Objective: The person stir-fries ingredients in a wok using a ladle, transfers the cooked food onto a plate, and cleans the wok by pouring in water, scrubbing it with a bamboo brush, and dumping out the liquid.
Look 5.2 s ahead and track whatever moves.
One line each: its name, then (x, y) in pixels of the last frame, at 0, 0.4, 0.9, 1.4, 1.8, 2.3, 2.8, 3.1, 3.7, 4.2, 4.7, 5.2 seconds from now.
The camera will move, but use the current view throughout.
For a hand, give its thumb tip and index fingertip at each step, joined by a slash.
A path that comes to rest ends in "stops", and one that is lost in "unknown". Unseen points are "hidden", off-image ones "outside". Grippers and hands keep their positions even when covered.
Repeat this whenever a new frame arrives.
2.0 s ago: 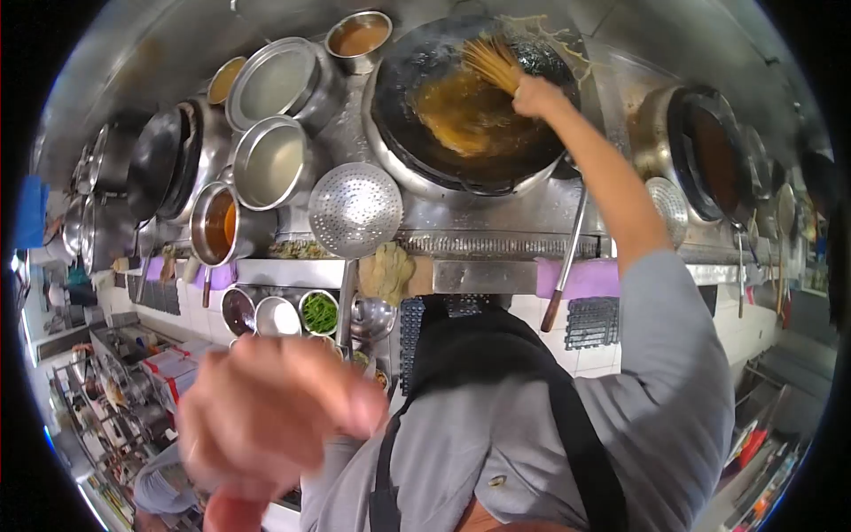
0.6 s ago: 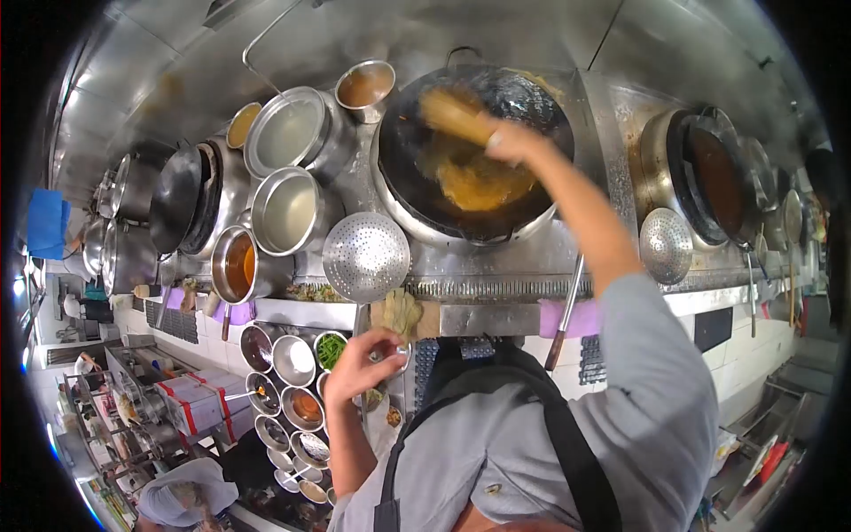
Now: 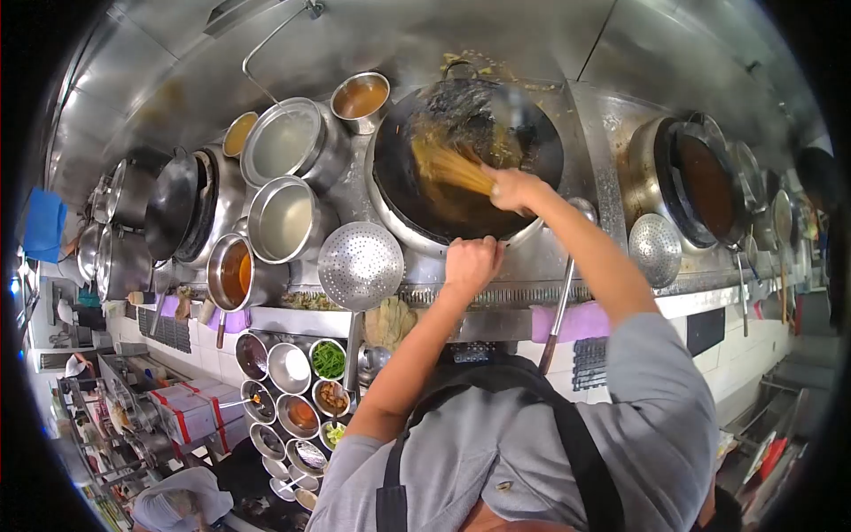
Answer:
black wok: (467, 162) (467, 162) (467, 162) (459, 168) (456, 172) (482, 189) (507, 185) (467, 196) (474, 162) (470, 156) stops
bamboo wok brush: (465, 174) (448, 143) (438, 183) (588, 272) (604, 283) (598, 194) (492, 200) (596, 249) (553, 293) stops
long steel ladle with wooden grip: (565, 286) (565, 286) (565, 286) (565, 286) (565, 286) (565, 286) (565, 286) (565, 286) (573, 284) (572, 207) (294, 167) (268, 112)
left hand: (500, 247)/(488, 252) (488, 246)/(474, 254) (467, 249)/(458, 239) (388, 217)/(380, 236) (364, 199)/(354, 222) (436, 267)/(427, 290) (479, 277)/(467, 292) (402, 251)/(399, 277) (465, 233)/(472, 245) (420, 382)/(412, 379) (400, 424)/(405, 428) (402, 421)/(400, 418)
right hand: (502, 194)/(490, 163) (487, 164)/(471, 134) (481, 199)/(459, 168) (582, 317)/(606, 285) (598, 324)/(614, 299) (588, 207)/(589, 196) (494, 234)/(506, 207) (584, 264)/(595, 243) (563, 321)/(576, 298) (561, 305)/(562, 286) (305, 172)/(307, 179) (269, 118)/(263, 127)

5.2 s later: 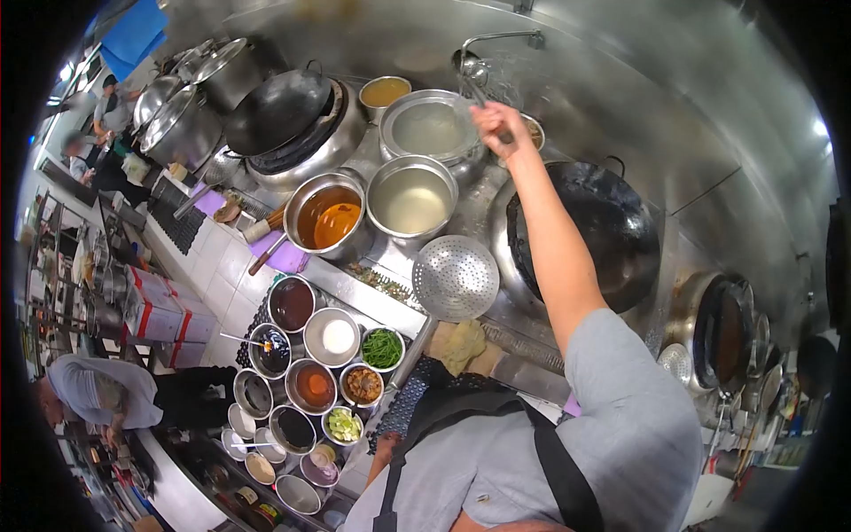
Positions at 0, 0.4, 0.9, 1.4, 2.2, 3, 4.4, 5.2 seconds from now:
long steel ladle with wooden grip: (484, 101) (487, 154) (657, 161) (736, 321) (708, 309) (492, 189) (565, 92) (650, 429)
left hand: (399, 434)/(399, 431) (396, 422)/(397, 423) (410, 415)/(411, 417) (424, 404)/(423, 410) (414, 400)/(418, 400) (435, 417)/(434, 414) (447, 403)/(446, 389) (494, 420)/(488, 419)
right hand: (485, 107)/(471, 109) (491, 151)/(476, 161) (647, 151)/(614, 146) (707, 299)/(709, 311) (673, 334)/(684, 315) (522, 172)/(501, 177) (555, 123)/(560, 124) (595, 436)/(613, 422)

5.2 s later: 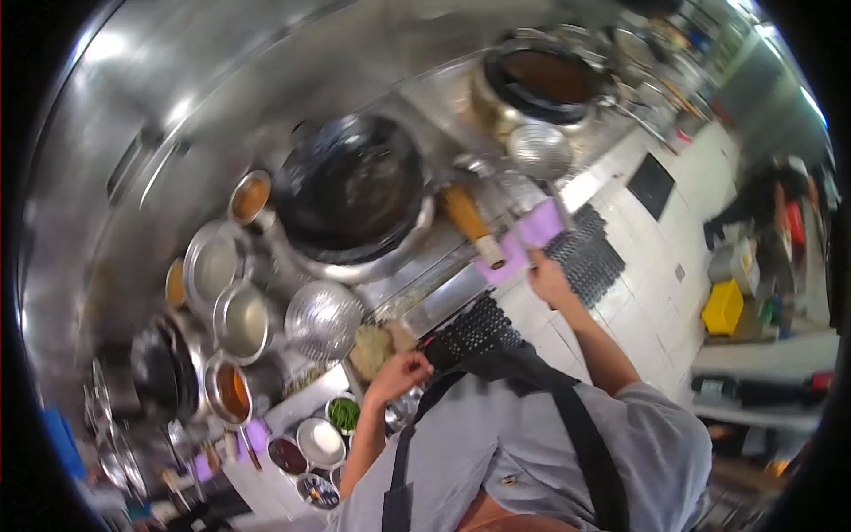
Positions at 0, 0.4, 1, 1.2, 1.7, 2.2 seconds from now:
long steel ladle with wooden grip: (516, 229) (541, 247) hidden hidden hidden hidden
left hand: (429, 369)/(428, 373) (548, 365)/(543, 368) (628, 360)/(623, 361) (635, 365)/(630, 365) (633, 399)/(627, 399) (632, 429)/(625, 429)
right hand: (532, 269)/(528, 245) (572, 317)/(569, 305) (630, 425)/(621, 427) (620, 437)/(611, 436) (598, 473)/(591, 470) (545, 513)/(537, 512)

